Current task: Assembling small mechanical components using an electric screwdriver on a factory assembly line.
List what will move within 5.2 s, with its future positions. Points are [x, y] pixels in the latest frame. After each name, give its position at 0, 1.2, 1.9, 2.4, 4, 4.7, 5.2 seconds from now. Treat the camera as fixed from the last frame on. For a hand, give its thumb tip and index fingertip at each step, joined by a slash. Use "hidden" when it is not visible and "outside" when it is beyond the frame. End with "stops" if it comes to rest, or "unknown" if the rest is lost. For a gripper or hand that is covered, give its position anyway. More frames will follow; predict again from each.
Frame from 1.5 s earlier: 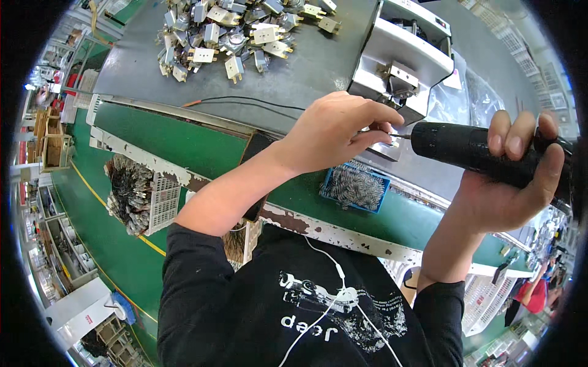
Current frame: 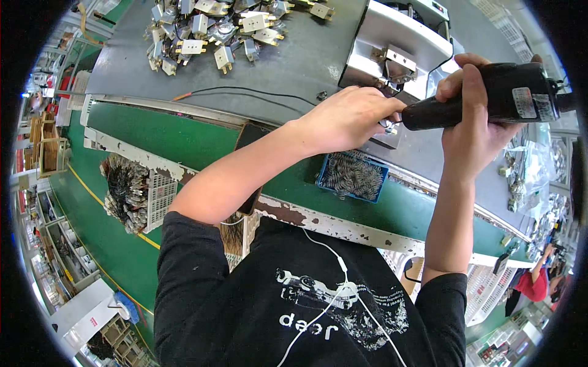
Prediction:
black electric screwdriver: [482, 96] [474, 87] [479, 85] [481, 84] [488, 52] stops
metal thermostat body: hidden hidden hidden hidden [448, 192] [400, 124] [374, 118]
round metal cap with capillary wire: hidden hidden hidden hidden hidden [405, 125] [378, 117]
left hand: [381, 132]/[400, 109] [378, 130]/[387, 115] [229, 96]/[221, 85] [161, 200]/[153, 196] [317, 32]/[330, 11] [343, 126]/[355, 110] [351, 119]/[347, 115]
right hand: [462, 70]/[488, 48] [435, 68]/[500, 31] unknown

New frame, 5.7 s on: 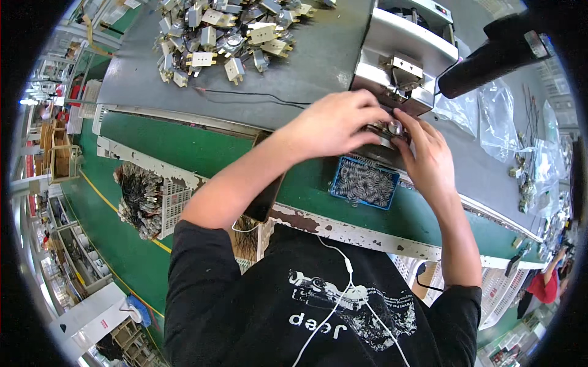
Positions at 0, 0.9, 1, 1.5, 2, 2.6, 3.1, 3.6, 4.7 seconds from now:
black electric screwdriver: [494, 55] [511, 110] [510, 115] [485, 112] [483, 107] [479, 108] [479, 113] [509, 145] [466, 91]
left hand: [375, 139]/[381, 121] [385, 140]/[394, 126] [385, 140]/[392, 125] [386, 138]/[393, 126] [388, 139]/[393, 126] [387, 138]/[396, 127] [387, 140]/[395, 128] [408, 128]/[404, 121] [384, 138]/[385, 118]

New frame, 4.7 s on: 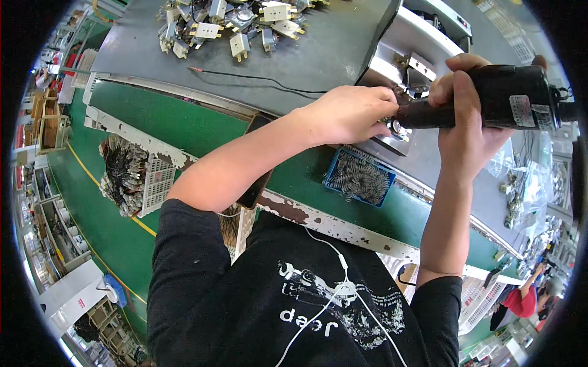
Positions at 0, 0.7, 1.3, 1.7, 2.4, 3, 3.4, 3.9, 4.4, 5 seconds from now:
black electric screwdriver: [480, 101] [475, 94] [473, 96] [478, 101] [506, 80] stops
round metal cap with capillary wire: [392, 125] [393, 125] [393, 127] [393, 124] [384, 105] [368, 108] [366, 114] [363, 118] stops
left hand: [385, 134]/[388, 115] [388, 136]/[387, 114] [388, 136]/[388, 114] [391, 139]/[387, 115] [371, 111]/[390, 93] [355, 117]/[375, 98] [356, 122]/[375, 104] [356, 127]/[372, 108] stops
right hand: [455, 72]/[463, 53] [446, 69]/[475, 39] [445, 67]/[488, 40] [444, 73]/[468, 44] [498, 111]/[537, 115] [392, 167]/[394, 153] [439, 155]/[444, 151] [452, 142]/[456, 132] [468, 142]/[471, 139] [485, 146]/[493, 141]

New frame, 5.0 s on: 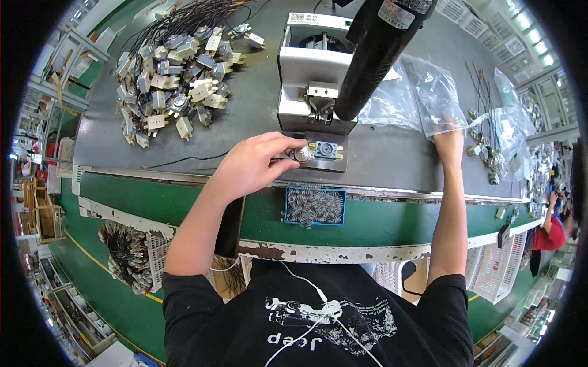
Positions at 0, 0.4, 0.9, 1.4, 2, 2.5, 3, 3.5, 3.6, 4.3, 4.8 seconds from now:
metal thermostat body: [326, 150] [326, 150] [326, 150] [326, 150] [339, 137] [457, 146] [457, 155] stops
round metal cap with capillary wire: [303, 154] [301, 152] [285, 145] [287, 155] [274, 148] [283, 151] [353, 168] [496, 168] [498, 167] hidden hidden
metal thermostat body: hidden hidden hidden hidden hidden hidden hidden [210, 94] [212, 90] [332, 195] [391, 171]
round metal cap with capillary wire: hidden hidden hidden hidden hidden hidden hidden hidden hidden [331, 190] [388, 172]
left hand: [294, 167]/[303, 144] [291, 167]/[300, 143] [275, 158]/[279, 137] [278, 167]/[282, 148] [267, 147]/[264, 138] [272, 150]/[274, 143] [316, 180]/[326, 160] [212, 101]/[207, 81] [215, 99]/[211, 79] [314, 202]/[315, 165] [256, 171]/[274, 156]
right hand: [436, 122]/[442, 112] [436, 122]/[441, 111] [443, 127]/[448, 117] [355, 165]/[348, 148] [349, 153]/[347, 136] [450, 137]/[455, 126] [361, 173]/[351, 157] [512, 178]/[511, 168] [515, 173]/[512, 163] [340, 194]/[314, 178] [390, 191]/[375, 157]

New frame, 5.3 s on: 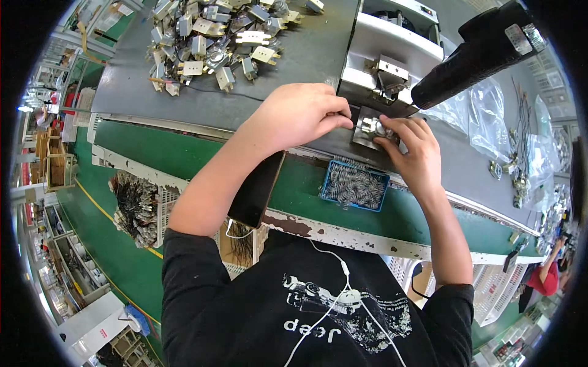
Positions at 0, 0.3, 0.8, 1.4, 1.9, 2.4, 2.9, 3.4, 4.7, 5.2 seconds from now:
black electric screwdriver: [473, 57] [473, 57] [471, 58] [494, 99] [479, 105] [465, 96] [458, 88] [468, 96] [462, 84] [449, 81]
left hand: [344, 124]/[341, 115] [342, 130]/[339, 121] [369, 139]/[382, 127] [373, 140]/[380, 128] [376, 141]/[381, 130] [375, 141]/[381, 130] [375, 142]/[383, 130] [373, 141]/[381, 130] [377, 140]/[377, 122] [377, 140]/[373, 119]
right hand: [384, 140]/[386, 119] [389, 144]/[388, 123] [459, 41]/[472, 17] [518, 94]/[499, 45] [458, 82]/[476, 50] [437, 81]/[434, 65] [426, 93]/[417, 72] [436, 100]/[423, 82] [428, 62]/[485, 30] [412, 66]/[469, 17]

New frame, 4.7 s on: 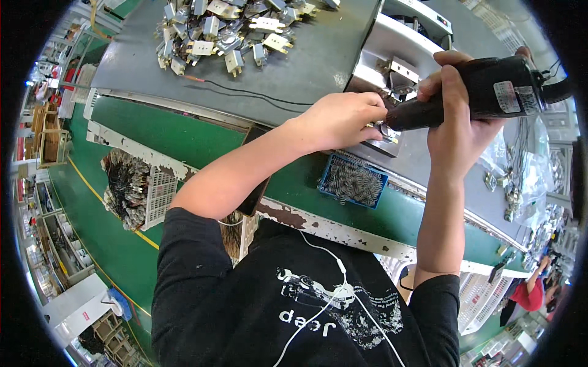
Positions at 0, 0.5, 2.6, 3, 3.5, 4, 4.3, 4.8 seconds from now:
black electric screwdriver: [469, 94] [456, 88] [452, 80] [444, 71] [452, 79] [491, 94] [501, 78] [501, 78]
round metal cap with capillary wire: [382, 128] [382, 129] [382, 129] [381, 130] [382, 128] [384, 113] [365, 114] [366, 119]
left hand: [378, 139]/[380, 122] [378, 139]/[377, 118] [379, 139]/[377, 120] [377, 141]/[379, 120] [377, 139]/[374, 118] [372, 125]/[385, 105] [353, 125]/[368, 105] [352, 131]/[370, 110]
right hand: [441, 68]/[497, 46] [424, 69]/[483, 32] [402, 78]/[453, 14] [399, 75]/[392, 26] [406, 70]/[420, 45] [498, 66]/[514, 51] [410, 134]/[425, 114] [400, 140]/[404, 133]

